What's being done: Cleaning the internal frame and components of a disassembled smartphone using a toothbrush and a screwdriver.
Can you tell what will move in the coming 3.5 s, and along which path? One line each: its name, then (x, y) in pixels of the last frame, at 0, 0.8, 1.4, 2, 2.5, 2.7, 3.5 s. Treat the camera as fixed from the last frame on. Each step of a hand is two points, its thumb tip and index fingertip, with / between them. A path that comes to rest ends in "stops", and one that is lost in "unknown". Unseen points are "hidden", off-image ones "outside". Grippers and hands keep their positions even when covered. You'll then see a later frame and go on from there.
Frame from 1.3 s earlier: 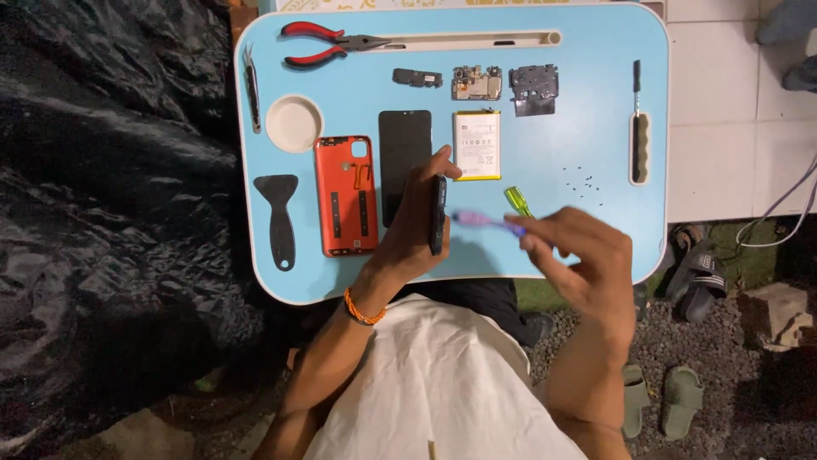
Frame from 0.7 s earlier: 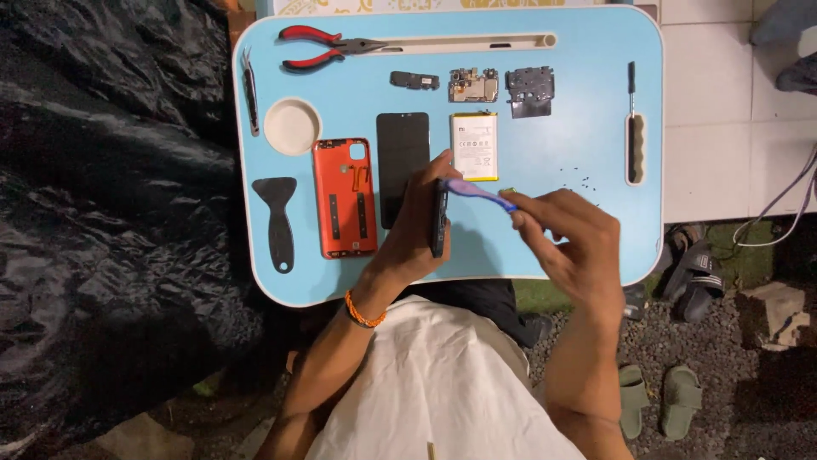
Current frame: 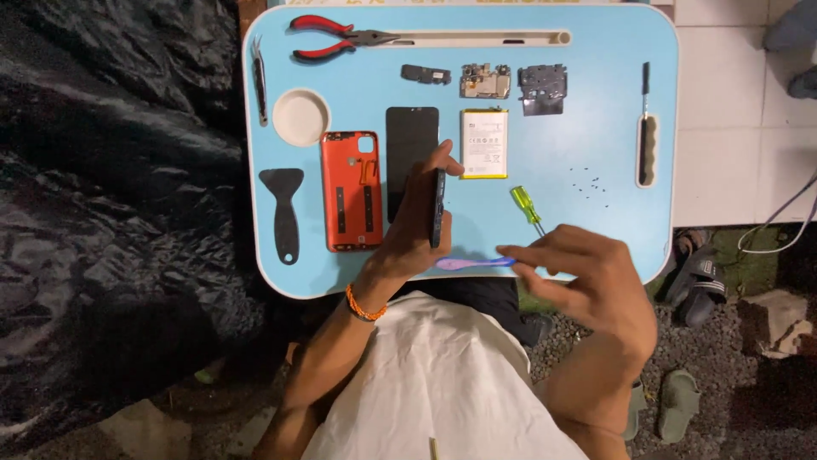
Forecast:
blue and purple toothbrush: (507, 261) (635, 116) (612, 89) (618, 99) (601, 109) stops
silver and black smartphone frame: (437, 210) (422, 209) (422, 209) (420, 211) (421, 202) (423, 198) (449, 228)
left hand: (437, 208)/(445, 147) (437, 224)/(436, 160) (432, 217)/(452, 166) (429, 223)/(444, 170) (432, 198)/(452, 177) (450, 191)/(437, 174) (446, 224)/(446, 172)
right hand: (515, 264)/(506, 249) (620, 138)/(639, 123) (608, 106)/(622, 96) (606, 111)/(618, 99) (500, 168)/(502, 160) (472, 189)/(473, 178) (479, 181)/(485, 178)

